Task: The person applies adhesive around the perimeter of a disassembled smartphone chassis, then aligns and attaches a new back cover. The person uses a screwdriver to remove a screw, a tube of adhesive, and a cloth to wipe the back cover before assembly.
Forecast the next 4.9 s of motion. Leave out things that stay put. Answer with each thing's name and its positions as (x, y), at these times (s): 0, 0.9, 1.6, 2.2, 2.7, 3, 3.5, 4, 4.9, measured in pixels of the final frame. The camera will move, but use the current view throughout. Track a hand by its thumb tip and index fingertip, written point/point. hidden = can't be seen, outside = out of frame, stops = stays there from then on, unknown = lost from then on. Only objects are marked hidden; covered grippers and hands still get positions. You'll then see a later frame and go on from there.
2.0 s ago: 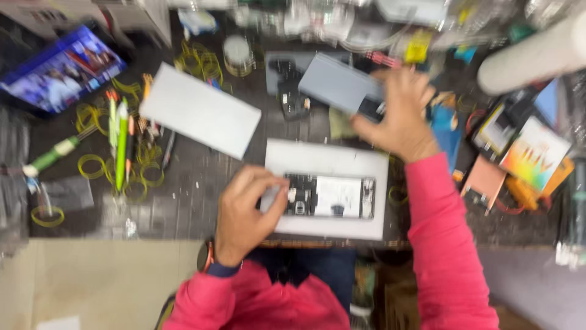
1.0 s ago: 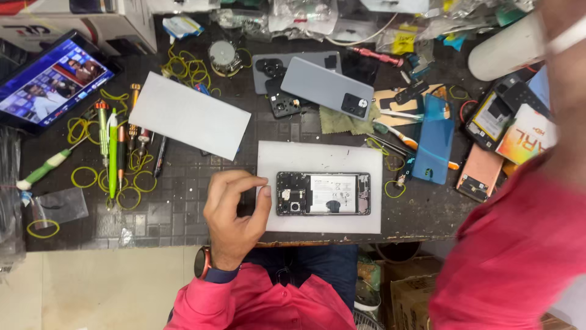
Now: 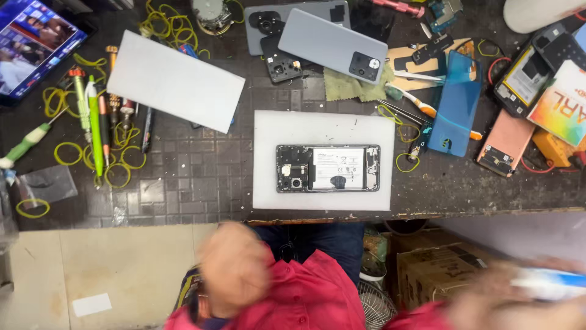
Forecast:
blue T-7000 adhesive tube: (552, 283) (338, 125) (317, 128) (313, 136) (311, 140) (306, 145) (304, 154) (301, 161) (303, 171)
left hand: (265, 246)/(262, 253) (261, 157)/(266, 143) stops
right hand: (525, 280)/(499, 256) (339, 116)/(325, 115) (318, 118)/(308, 123) (315, 124)/(305, 126) (312, 129)/(303, 132) (308, 135)/(300, 138) (305, 143)/(297, 146) (301, 148)/(295, 151) (300, 156)/(295, 156)

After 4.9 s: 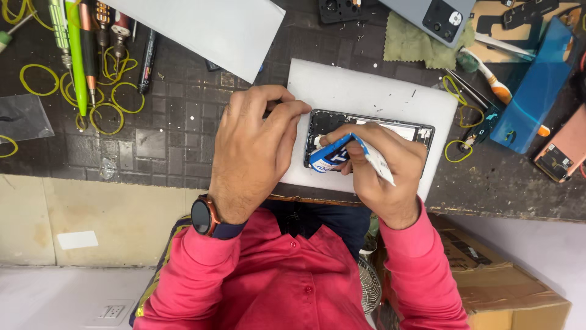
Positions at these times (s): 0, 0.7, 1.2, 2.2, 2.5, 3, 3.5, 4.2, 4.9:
blue T-7000 adhesive tube: (344, 150) (352, 212) (350, 209) (353, 207) (354, 208) (355, 208) (364, 211) (372, 211) (382, 213)
right hand: (346, 131)/(337, 129) (354, 210)/(358, 199) (355, 205)/(357, 195) (361, 206)/(362, 195) (363, 206)/(363, 195) (366, 207)/(367, 196) (374, 207)/(375, 196) (383, 209)/(384, 199) (393, 211)/(393, 201)

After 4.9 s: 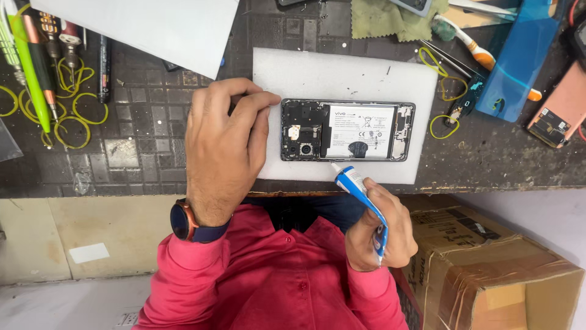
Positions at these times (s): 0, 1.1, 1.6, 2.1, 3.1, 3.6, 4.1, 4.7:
blue T-7000 adhesive tube: (366, 201) (381, 200) (388, 195) (401, 192) (408, 195) (409, 196) (419, 196) (427, 197)
right hand: (377, 198)/(378, 188) (392, 198)/(394, 189) (400, 192)/(402, 183) (413, 191)/(416, 180) (420, 193)/(422, 183) (426, 193)/(428, 185) (433, 194)/(433, 184) (442, 196)/(441, 186)

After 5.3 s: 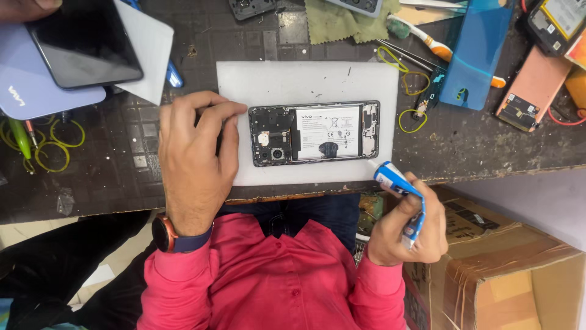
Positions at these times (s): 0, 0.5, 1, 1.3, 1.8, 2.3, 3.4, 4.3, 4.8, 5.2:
blue T-7000 adhesive tube: (404, 188) (410, 188) (416, 187) (418, 184) (415, 178) (415, 174) (417, 166) (418, 157) (417, 152) (416, 152)
right hand: (418, 187)/(419, 177) (424, 186)/(426, 176) (429, 184)/(430, 174) (432, 181)/(434, 171) (429, 177)/(431, 168) (431, 173)/(434, 164) (433, 165)/(435, 155) (434, 155)/(434, 144) (432, 149)/(434, 140) (434, 149)/(434, 138)

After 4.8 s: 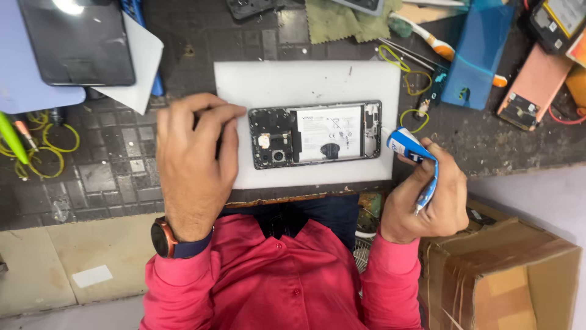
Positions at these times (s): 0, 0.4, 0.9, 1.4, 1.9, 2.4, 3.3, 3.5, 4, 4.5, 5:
blue T-7000 adhesive tube: (420, 155) (420, 155) (421, 151) (421, 146) (423, 137) (422, 130) (414, 124) (411, 122) (365, 108) (292, 103) (288, 100)
right hand: (437, 153)/(438, 143) (438, 153)/(438, 142) (438, 149)/(437, 136) (437, 145)/(439, 134) (438, 136)/(440, 123) (436, 128)/(438, 115) (428, 118)/(425, 112) (423, 114)/(420, 110) (369, 99)/(364, 88) (302, 96)/(290, 88) (299, 96)/(282, 79)

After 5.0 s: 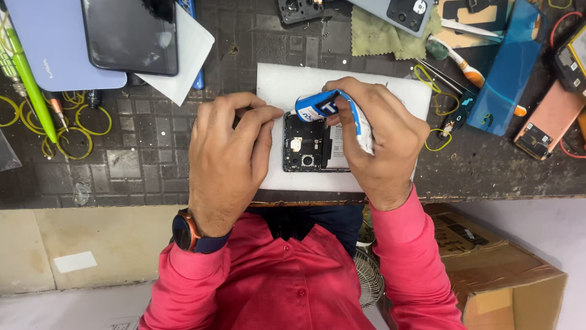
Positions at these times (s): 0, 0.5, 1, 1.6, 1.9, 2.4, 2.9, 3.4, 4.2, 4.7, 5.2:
blue T-7000 adhesive tube: (335, 105) (338, 104) (340, 100) (350, 100) (358, 100) (365, 101) (374, 103) (382, 103) (394, 105) (402, 108) (412, 109)
right hand: (344, 102)/(334, 84) (347, 107)/(338, 80) (356, 103)/(348, 80) (365, 106)/(357, 82) (371, 103)/(363, 79) (379, 103)/(372, 79) (383, 91)/(381, 82) (391, 92)/(388, 88) (405, 96)/(402, 91) (413, 95)/(410, 91) (426, 94)/(421, 92)

